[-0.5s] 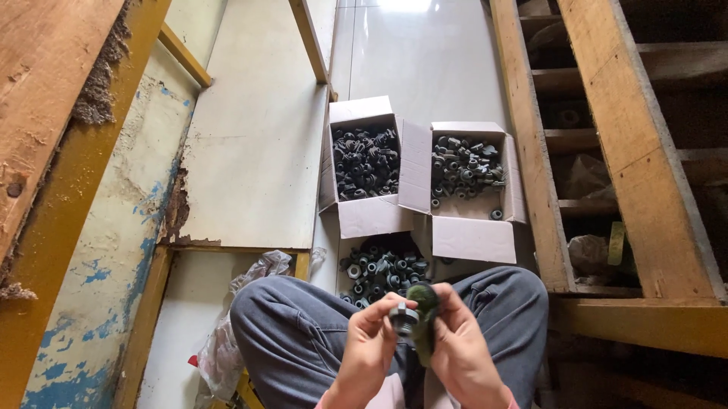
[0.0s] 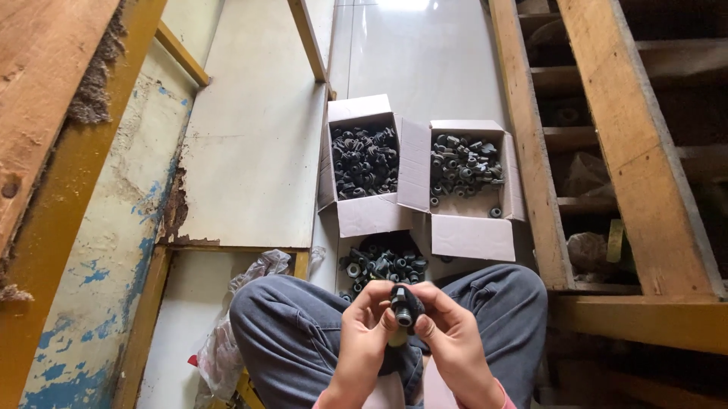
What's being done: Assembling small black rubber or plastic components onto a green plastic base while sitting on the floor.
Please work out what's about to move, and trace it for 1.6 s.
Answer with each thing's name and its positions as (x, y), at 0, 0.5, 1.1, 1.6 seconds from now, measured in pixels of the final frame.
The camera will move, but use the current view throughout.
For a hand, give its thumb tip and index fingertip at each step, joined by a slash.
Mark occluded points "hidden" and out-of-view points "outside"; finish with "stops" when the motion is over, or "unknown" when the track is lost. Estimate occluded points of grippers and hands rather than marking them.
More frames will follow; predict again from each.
small black plastic fitting: (402, 310) (422, 304) (398, 312) (397, 317)
dark green cloth: (407, 318) (406, 313) (412, 298) (406, 331)
left hand: (393, 316)/(402, 294) (397, 339)/(397, 293) (400, 319)/(400, 315) (388, 322)/(393, 315)
right hand: (418, 321)/(404, 293) (431, 311)/(436, 313) (413, 325)/(409, 311) (418, 308)/(410, 309)

